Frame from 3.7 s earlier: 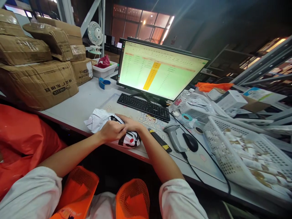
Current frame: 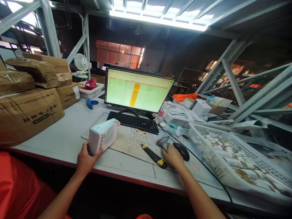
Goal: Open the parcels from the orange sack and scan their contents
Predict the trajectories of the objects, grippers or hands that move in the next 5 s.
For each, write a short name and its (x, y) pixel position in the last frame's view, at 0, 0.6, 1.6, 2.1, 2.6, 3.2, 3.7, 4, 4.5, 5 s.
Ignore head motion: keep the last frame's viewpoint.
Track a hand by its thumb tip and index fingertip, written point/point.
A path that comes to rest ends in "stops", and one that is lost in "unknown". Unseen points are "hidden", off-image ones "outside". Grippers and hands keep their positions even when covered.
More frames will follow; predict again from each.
small white product box: (104, 136) (105, 134) (109, 154) hidden hidden hidden hidden hidden hidden hidden
white mailer with black SF logo: hidden hidden hidden hidden hidden outside outside hidden (97, 138) (97, 136)
right hand: (163, 147)/(167, 146) (140, 129)/(142, 126) (126, 156)/(120, 146) unknown

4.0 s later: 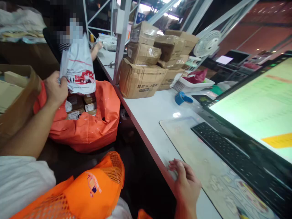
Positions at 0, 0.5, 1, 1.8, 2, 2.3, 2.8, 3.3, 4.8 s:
black and yellow utility knife: outside outside outside outside outside outside outside outside (265, 209)
white mailer with black SF logo: (75, 61) (187, 142) (189, 140) (204, 166) (209, 169) (206, 165) (184, 146) (178, 133) (198, 138)
white mailer with red print: (81, 79) (180, 161) (178, 158) (208, 212) (208, 212) (208, 212) (208, 212) (208, 212) hidden
left hand: (63, 79)/(62, 82) (151, 134)/(160, 136) (178, 138)/(181, 128) (193, 185)/(196, 160) (195, 179)/(193, 153) (185, 179)/(192, 155) (168, 149)/(173, 133) (161, 135)/(161, 123) unknown
right hand: (179, 163)/(174, 162) outside outside outside unknown

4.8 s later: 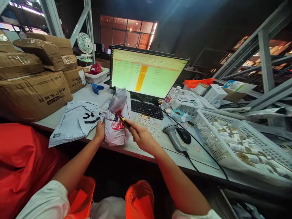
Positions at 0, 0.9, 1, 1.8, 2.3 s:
black and yellow utility knife: (127, 125) (132, 130) (133, 129) (156, 131) (156, 137)
white mailer with red print: hidden (103, 118) (103, 117) (116, 128) (116, 131)
right hand: (131, 128)/(123, 120) (135, 130)/(130, 124) (135, 128)/(129, 122) (156, 134)/(153, 127) (129, 133)/(127, 126)

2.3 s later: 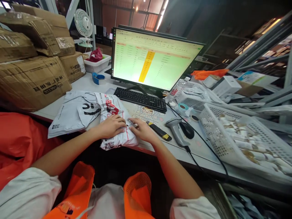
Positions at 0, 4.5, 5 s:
oval beauty zip pouch: hidden (128, 117) (123, 109)
left hand: (125, 130)/(128, 128) (127, 133)/(122, 105) (126, 112)/(116, 99)
right hand: (131, 125)/(128, 118) (132, 110)/(129, 103) (131, 118)/(132, 111)

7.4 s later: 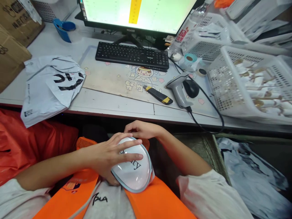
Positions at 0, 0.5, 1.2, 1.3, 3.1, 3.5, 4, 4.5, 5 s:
oval beauty zip pouch: (132, 165) (135, 166) (147, 157) (145, 154) (113, 89) (116, 89) (93, 83) (85, 80) (85, 80)
beige silicone pads: hidden hidden hidden hidden hidden hidden (145, 74) (129, 90) (129, 111)
left hand: (116, 184)/(142, 159) (114, 181)/(142, 143) (116, 165)/(148, 118) (116, 161)/(148, 114) (116, 105)/(109, 71) (117, 105)/(113, 72) (94, 94)/(92, 73) (124, 83)/(122, 76) (121, 91)/(128, 91)
right hand: (128, 136)/(125, 140) (136, 129)/(136, 134) (155, 112)/(151, 118) (155, 110)/(149, 115) unknown

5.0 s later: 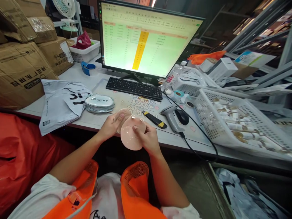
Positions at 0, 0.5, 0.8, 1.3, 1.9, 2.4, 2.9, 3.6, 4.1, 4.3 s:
oval beauty zip pouch: (100, 103) (100, 103) (100, 103) (105, 105) (116, 114) (121, 117) (120, 118) (110, 108) (119, 113) (127, 127)
beige silicone pads: (130, 130) (131, 128) (134, 118) (138, 108) (134, 121) (128, 120) (121, 120) (108, 110) (119, 114) (127, 128)
left hand: (126, 114)/(130, 114) (131, 122)/(132, 119) (120, 113)/(117, 102) (102, 107)/(102, 101) (114, 120)/(114, 108) (118, 113)/(114, 106) (113, 115)/(112, 110) (106, 114)/(116, 115) (112, 119)/(116, 114) (117, 130)/(118, 120)
right hand: (134, 126)/(134, 126) (131, 125)/(136, 117) (139, 120)/(141, 114) (142, 109)/(144, 103) (140, 119)/(140, 119) (127, 115)/(125, 112) (139, 121)/(133, 114) (119, 125)/(117, 122) (143, 111)/(138, 110) (159, 108)/(154, 107)

